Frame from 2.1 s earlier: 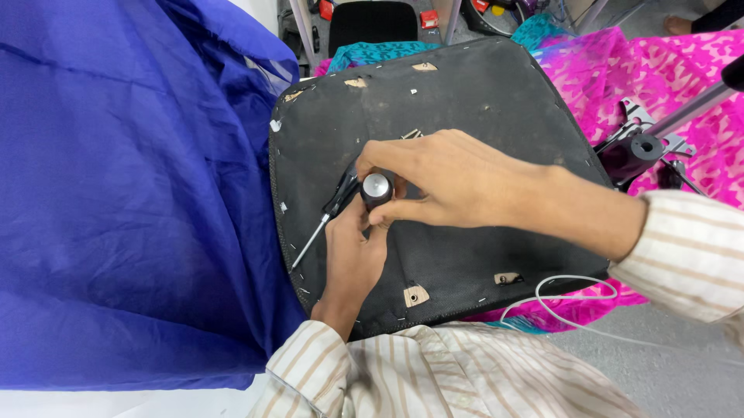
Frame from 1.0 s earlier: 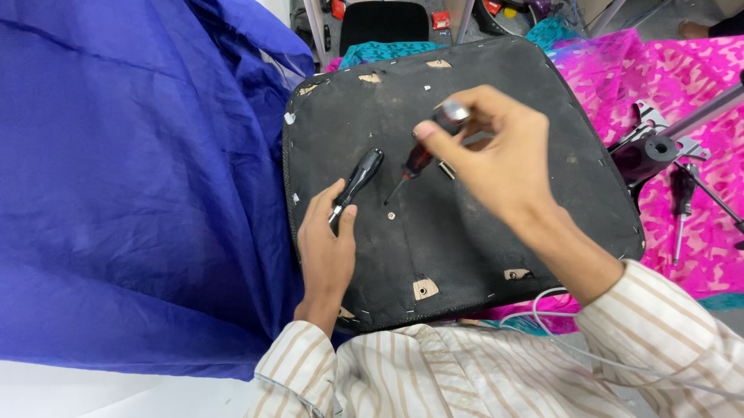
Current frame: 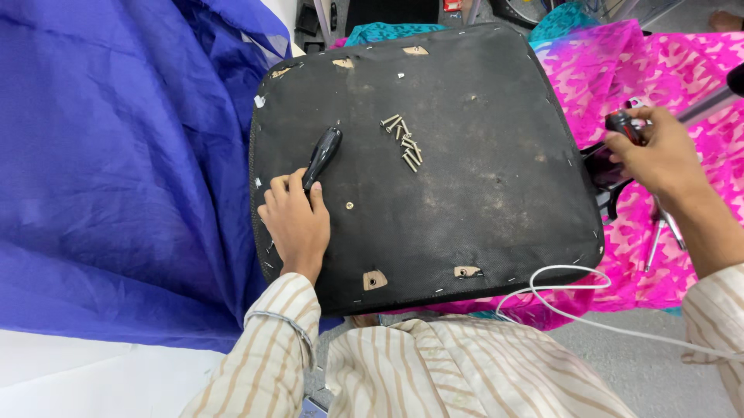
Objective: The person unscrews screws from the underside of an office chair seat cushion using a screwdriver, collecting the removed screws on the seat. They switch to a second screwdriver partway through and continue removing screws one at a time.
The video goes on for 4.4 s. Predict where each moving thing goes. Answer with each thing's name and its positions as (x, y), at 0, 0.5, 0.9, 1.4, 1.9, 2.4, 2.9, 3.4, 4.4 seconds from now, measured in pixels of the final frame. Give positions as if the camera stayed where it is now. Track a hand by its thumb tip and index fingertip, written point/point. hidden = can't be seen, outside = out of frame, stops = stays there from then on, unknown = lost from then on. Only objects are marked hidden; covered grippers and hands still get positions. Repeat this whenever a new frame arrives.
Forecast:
black-handled screwdriver: (310, 176) (315, 175) (304, 167) (496, 138) (541, 119) (504, 142) (500, 145) (494, 144) (579, 129)
silver screw: hidden hidden hidden hidden (408, 159) (412, 183) (412, 183) (414, 185) (449, 169)
left hand: (318, 185)/(306, 171) (318, 184)/(308, 170) (312, 176)/(297, 155) (446, 185)/(434, 119) (417, 164)/(403, 157) (418, 188)/(412, 175) (416, 187)/(415, 177) (418, 190)/(420, 178) (454, 174)/(451, 158)
right hand: (610, 141)/(624, 120) (588, 149)/(592, 137) (598, 120)/(589, 116) (544, 103)/(553, 84) (610, 90)/(608, 82) (558, 114)/(563, 99) (547, 119)/(557, 105) (530, 121)/(542, 95) (640, 100)/(650, 89)

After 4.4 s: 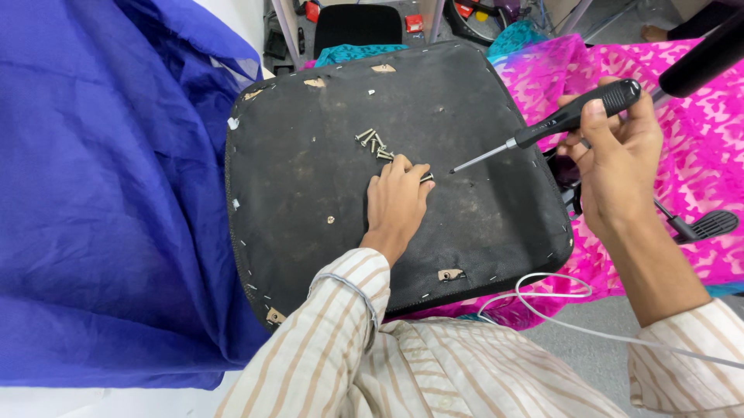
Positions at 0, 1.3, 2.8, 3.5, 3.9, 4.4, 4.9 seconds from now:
black-handled screwdriver: (541, 131) (593, 111) (544, 125) (539, 128) (528, 135) (524, 135) (521, 130)
silver screw: (427, 178) (481, 175) (479, 181) (478, 181) (477, 181) (479, 180) (482, 175)
left hand: (432, 182)/(427, 167) (483, 179)/(485, 171) (481, 183)/(480, 181) (481, 184)/(478, 182) (483, 187)/(479, 177) (495, 185)/(486, 170) (483, 173)/(488, 174)
right hand: (591, 103)/(598, 92) (651, 73)/(646, 66) (567, 102)/(576, 75) (560, 109)/(567, 82) (534, 127)/(553, 93) (515, 121)/(563, 92) (547, 113)/(525, 84)

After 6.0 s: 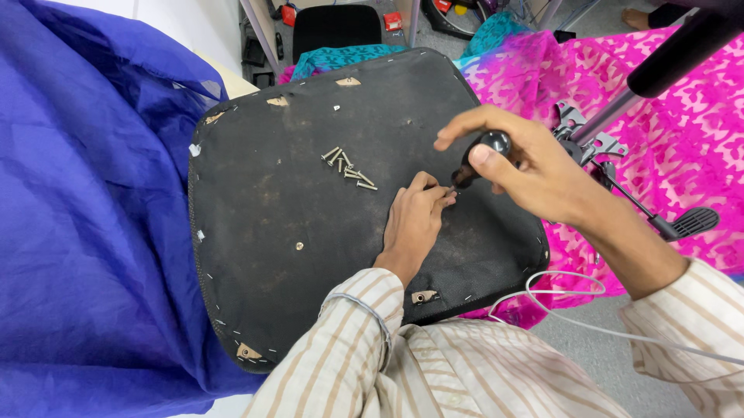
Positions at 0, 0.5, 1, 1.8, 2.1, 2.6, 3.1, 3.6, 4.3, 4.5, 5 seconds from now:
black-handled screwdriver: (471, 170) (483, 158) (479, 163) (472, 155) (477, 148) (478, 140) (535, 122) (532, 149) (542, 157) (544, 158) (555, 154)
silver screw: (449, 194) (445, 200) (445, 200) (448, 193) (447, 197) (447, 197) (415, 192) (351, 199) hidden hidden hidden
silver screw: hidden hidden hidden hidden hidden hidden hidden hidden hidden (362, 180) (391, 183)
left hand: (452, 195)/(451, 193) (453, 207)/(445, 194) (453, 206)/(446, 194) (450, 197)/(449, 191) (451, 198)/(451, 193) (454, 200)/(449, 191) (414, 183)/(411, 179) (362, 190)/(344, 177) (370, 182)/(360, 170) (371, 179)/(361, 172) (391, 179)/(383, 179)
right hand: (474, 154)/(452, 140) (491, 108)/(489, 128) (479, 117)/(485, 140) (471, 99)/(477, 114) (483, 122)/(485, 107) (484, 104)/(487, 96) (606, 83)/(586, 78) (602, 116)/(585, 111) (616, 119)/(596, 118) (619, 119)/(599, 118) (630, 120)/(609, 119)

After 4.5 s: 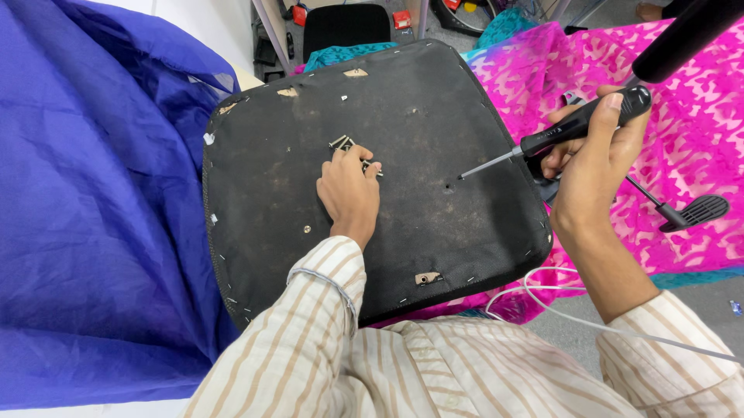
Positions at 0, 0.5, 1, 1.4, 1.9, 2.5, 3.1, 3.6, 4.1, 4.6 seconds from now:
black-handled screwdriver: (545, 139) (556, 136) (564, 139) (569, 132) (555, 128) (543, 129) (501, 134) (487, 134) (494, 139) (485, 135)
silver screw: (369, 166) (396, 169) (449, 180) (451, 177) (453, 178) (448, 181) (446, 182) (447, 181) hidden hidden
left hand: (378, 165)/(368, 158) (396, 165)/(388, 164) (453, 181)/(456, 165) (454, 177)/(461, 162) (452, 181)/(461, 163) (454, 183)/(436, 136) (454, 186)/(412, 129) (456, 190)/(417, 128) (480, 159)/(477, 138) (460, 174)/(454, 130)
right hand: (618, 97)/(599, 99) (629, 99)/(610, 100) (641, 102)/(621, 101) (645, 93)/(625, 93) (624, 86)/(605, 89) (609, 82)/(591, 82) (530, 102)/(528, 94) (505, 116)/(507, 93) (481, 124)/(521, 96) (477, 120)/(515, 95)

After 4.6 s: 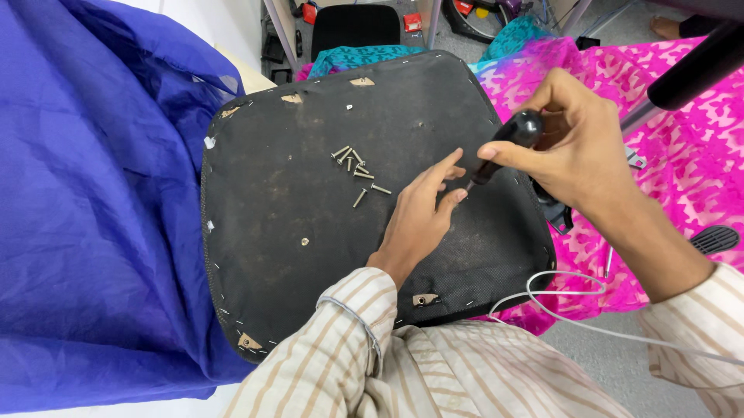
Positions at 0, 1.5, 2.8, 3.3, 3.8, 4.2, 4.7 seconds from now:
black-handled screwdriver: (492, 163) (488, 165) (497, 149) (500, 148) (488, 144) (503, 145) (480, 147)
left hand: (463, 196)/(460, 152) (480, 206)/(455, 145) (510, 161)/(508, 129) (514, 163)/(516, 162) (509, 158)/(500, 146) (528, 157)/(529, 165) (506, 159)/(506, 159)
right hand: (484, 147)/(526, 123) (489, 118)/(503, 130) (498, 131)/(472, 120) (493, 159)/(481, 123) (474, 143)/(483, 124) (507, 135)/(496, 115) (489, 159)/(466, 114)

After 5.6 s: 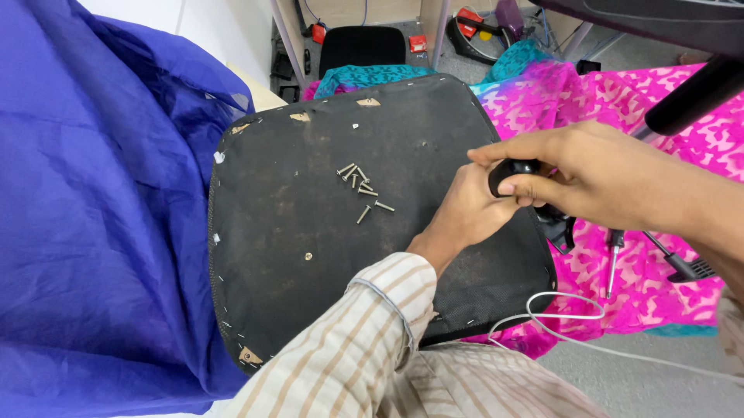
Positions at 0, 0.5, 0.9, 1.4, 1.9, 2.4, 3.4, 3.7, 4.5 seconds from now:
black-handled screwdriver: (507, 180) (492, 175) (480, 168) (480, 165) (521, 113) (507, 192) (350, 96) (288, 102) (288, 97)
silver screw: (363, 214) (363, 214) (363, 214) (363, 214) (361, 216) (359, 219) (291, 165) (279, 166) (280, 164)
left hand: (525, 193)/(528, 184) (505, 182)/(491, 190) (507, 175)/(506, 186) (503, 174)/(486, 182) (370, 192)/(363, 174) (365, 217)/(360, 215) (301, 169)/(296, 166) (293, 171)/(287, 162) (289, 170)/(283, 163)
right hand: (515, 190)/(488, 154) (463, 178)/(481, 158) (499, 168)/(480, 136) (487, 151)/(500, 120) (554, 88)/(564, 76) (550, 146)/(543, 161) (366, 48)/(362, 45) (291, 65)/(291, 55) (287, 63)/(289, 50)

